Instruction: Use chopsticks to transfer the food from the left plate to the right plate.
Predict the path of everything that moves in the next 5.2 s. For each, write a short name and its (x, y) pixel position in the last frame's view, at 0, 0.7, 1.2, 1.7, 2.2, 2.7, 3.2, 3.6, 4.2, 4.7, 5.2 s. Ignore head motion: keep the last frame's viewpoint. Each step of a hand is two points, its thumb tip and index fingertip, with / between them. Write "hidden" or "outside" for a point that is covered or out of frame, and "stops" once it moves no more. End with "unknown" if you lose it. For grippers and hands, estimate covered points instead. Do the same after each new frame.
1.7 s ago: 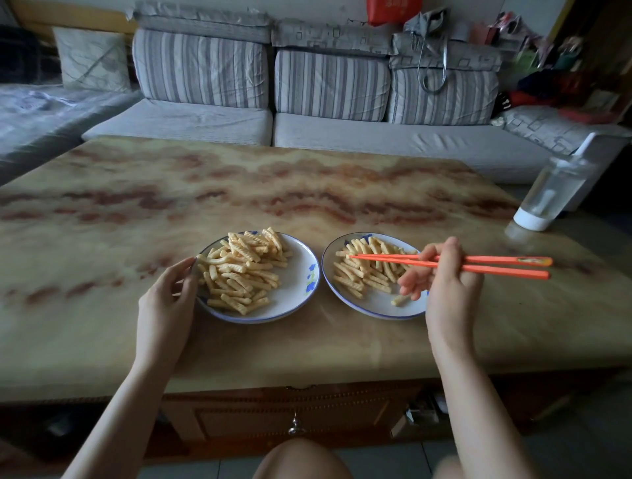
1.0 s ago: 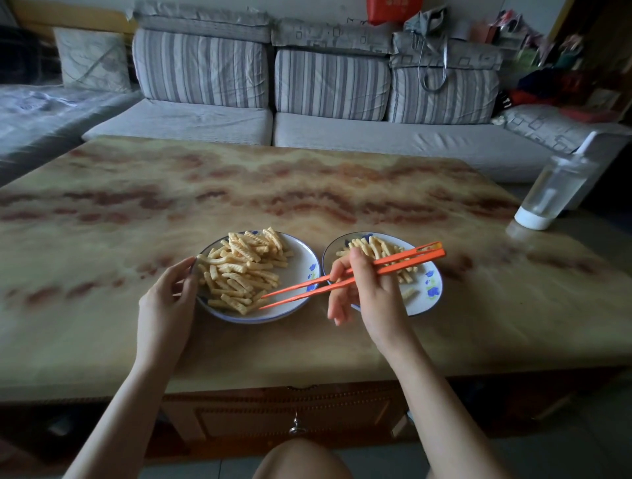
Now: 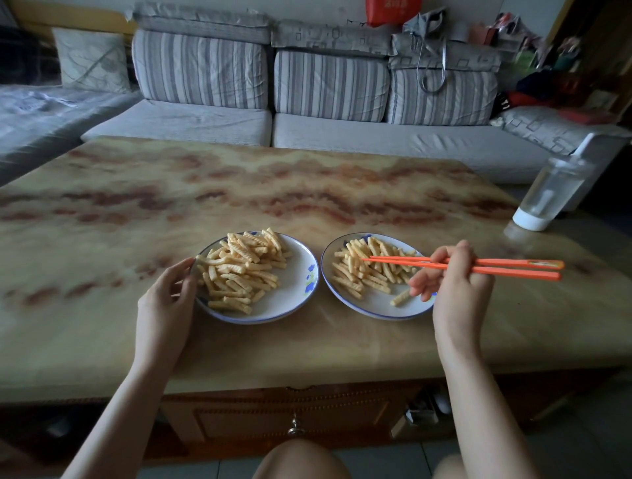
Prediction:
pair of orange chopsticks: (464, 265) (344, 285) (356, 280) (470, 265) (411, 265) (334, 285) (412, 264) (467, 265) (364, 280) (370, 277) (469, 263)
yellow snack stick: (237, 299) (237, 299) (249, 288) (373, 245) hidden hidden hidden hidden hidden hidden hidden
yellow snack stick: hidden hidden (235, 303) (235, 303) (235, 303) (235, 303) (294, 258) (363, 250) hidden hidden hidden
yellow snack stick: hidden hidden hidden hidden hidden hidden (262, 297) (262, 297) (262, 297) (273, 287) (364, 246)
right hand: (464, 243)/(433, 263) (342, 260)/(319, 291) (360, 251)/(336, 284) (470, 242)/(437, 262) (415, 239)/(384, 266) (331, 261)/(311, 293) (422, 240)/(395, 265) (466, 244)/(436, 263) (364, 250)/(342, 284) (372, 250)/(350, 282) (471, 242)/(440, 261)

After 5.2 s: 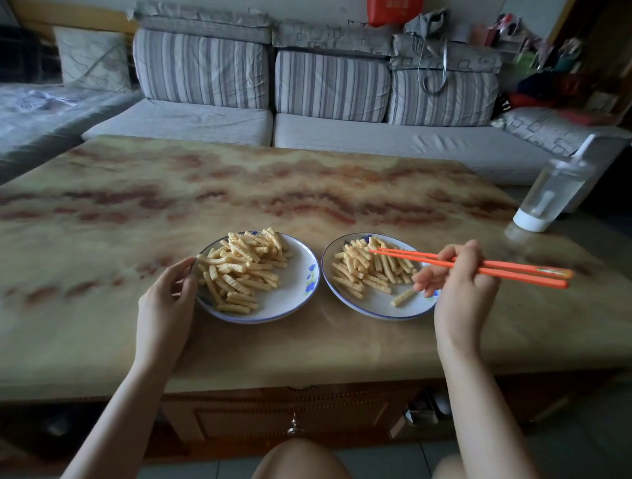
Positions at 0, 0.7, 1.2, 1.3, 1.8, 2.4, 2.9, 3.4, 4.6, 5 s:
pair of orange chopsticks: (470, 264) (358, 279) (338, 285) (338, 286) (434, 262) (467, 265) (344, 278) (378, 270) (346, 277) (394, 266)
yellow snack stick: hidden (242, 297) (240, 296) (239, 297) (316, 250) hidden hidden hidden hidden hidden
yellow snack stick: hidden hidden hidden hidden hidden (256, 286) (256, 286) (279, 271) hidden hidden
yellow snack stick: hidden hidden hidden hidden hidden hidden hidden hidden (251, 286) (284, 265)
right hand: (472, 243)/(441, 261) (361, 253)/(338, 284) (335, 259)/(315, 290) (335, 260)/(316, 294) (439, 239)/(412, 262) (464, 242)/(433, 261) (342, 253)/(320, 281) (382, 243)/(358, 277) (341, 253)/(320, 283) (400, 242)/(373, 272)

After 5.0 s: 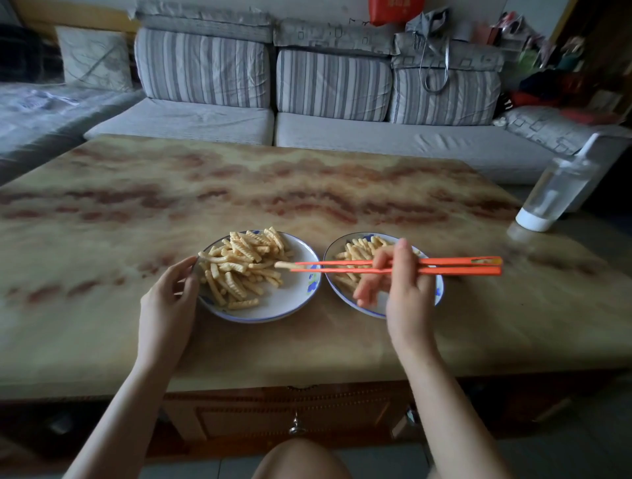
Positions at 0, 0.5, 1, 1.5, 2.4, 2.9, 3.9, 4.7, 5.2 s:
pair of orange chopsticks: (396, 266) (487, 264) (423, 264) (338, 281) (491, 267) (411, 264) (455, 264) (495, 269) (359, 271)
yellow snack stick: (285, 265) (381, 242) hidden hidden hidden hidden hidden hidden hidden
yellow snack stick: (243, 303) (243, 303) (243, 303) (240, 302) (398, 251) hidden hidden hidden hidden
yellow snack stick: hidden hidden hidden hidden (253, 287) (253, 287) (344, 240) hidden hidden
right hand: (402, 242)/(375, 271) (489, 245)/(455, 260) (424, 239)/(395, 265) (337, 253)/(318, 287) (494, 248)/(461, 262) (415, 240)/(385, 265) (459, 242)/(428, 260) (500, 246)/(465, 258) (357, 248)/(334, 274)

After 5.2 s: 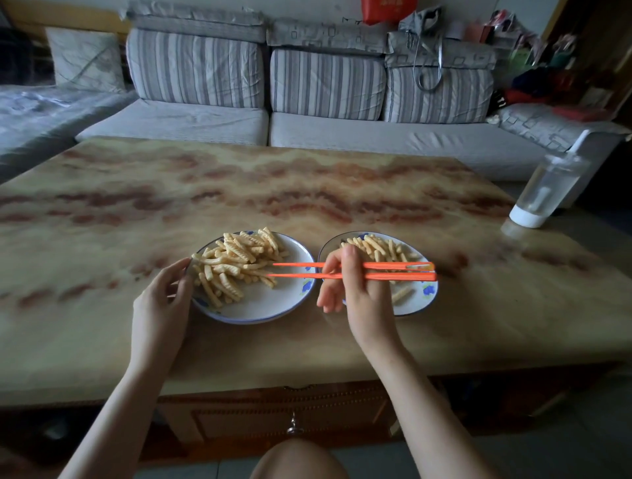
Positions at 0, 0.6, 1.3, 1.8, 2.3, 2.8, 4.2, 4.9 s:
pair of orange chopsticks: (353, 271) (387, 265) (489, 266) (425, 262) (358, 273) (441, 262) (355, 276) (481, 265)
yellow snack stick: (259, 273) (281, 259) (398, 248) hidden hidden hidden hidden hidden
yellow snack stick: hidden (285, 278) (285, 278) (285, 278) (286, 276) (353, 247) hidden hidden
yellow snack stick: hidden (270, 278) (270, 278) (270, 278) (270, 278) (270, 278) (280, 279) (383, 251)
right hand: (350, 248)/(328, 273) (390, 237)/(364, 270) (490, 247)/(455, 264) (425, 238)/(396, 263) (354, 247)/(336, 276) (441, 238)/(409, 259) (351, 250)/(329, 280) (481, 242)/(446, 263)

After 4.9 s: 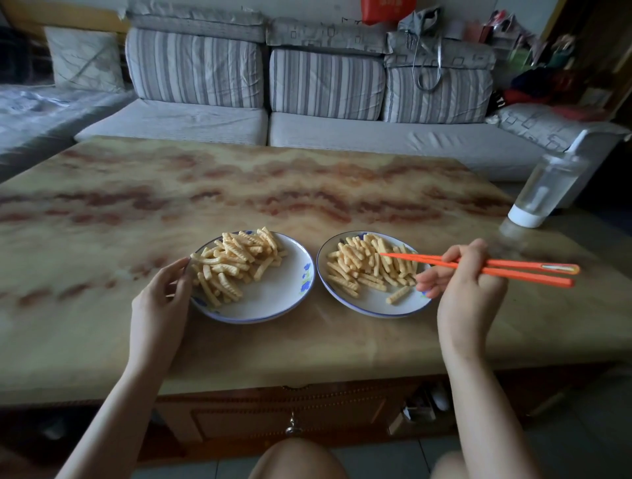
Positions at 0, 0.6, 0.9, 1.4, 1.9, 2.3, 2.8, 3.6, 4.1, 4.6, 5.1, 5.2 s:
pair of orange chopsticks: (479, 265) (356, 265) (336, 266) (398, 263) (469, 265) (419, 257) (321, 255) (435, 255) (409, 252) (368, 265) (432, 253) (454, 255)
yellow snack stick: (264, 268) (264, 268) (258, 267) (303, 250) (373, 253) hidden hidden hidden hidden hidden hidden hidden
yellow snack stick: hidden hidden hidden hidden hidden (233, 245) (233, 246) (336, 226) hidden hidden hidden hidden
yellow snack stick: hidden hidden hidden (279, 283) (279, 283) (279, 283) (279, 283) (279, 283) (279, 283) (277, 284) (330, 245) (354, 239)
right hand: (479, 242)/(445, 262) (355, 241)/(332, 267) (335, 244)/(313, 268) (398, 238)/(370, 262) (467, 240)/(435, 263) (419, 232)/(389, 256) (320, 232)/(298, 256) (435, 230)/(403, 249) (413, 228)/(382, 251) (365, 237)/(345, 274) (432, 229)/(402, 254) (454, 229)/(423, 252)

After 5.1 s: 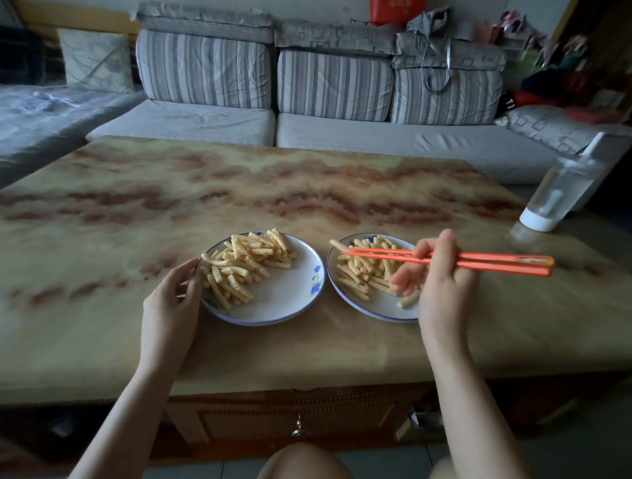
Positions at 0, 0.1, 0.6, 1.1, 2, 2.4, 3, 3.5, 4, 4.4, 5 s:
pair of orange chopsticks: (447, 258) (470, 260) (490, 262) (340, 282) (465, 258) (478, 261) (326, 289) (395, 265) (485, 265) (438, 264) (316, 297)
yellow snack stick: (342, 248) (367, 242) (382, 289) (382, 289) (382, 289) (382, 289) (382, 289) (382, 289) (382, 289) hidden hidden
yellow snack stick: hidden hidden (237, 286) (237, 286) (355, 230) (381, 246) hidden hidden hidden hidden hidden
yellow snack stick: hidden hidden hidden hidden hidden (233, 292) (233, 292) (281, 256) (389, 249) hidden hidden
right hand: (447, 233)/(416, 258) (470, 234)/(437, 257) (487, 234)/(453, 255) (335, 257)/(315, 286) (466, 234)/(436, 255) (477, 236)/(445, 259) (316, 264)/(299, 293) (398, 236)/(368, 268) (486, 242)/(451, 262) (437, 238)/(406, 263) (304, 272)/(286, 303)

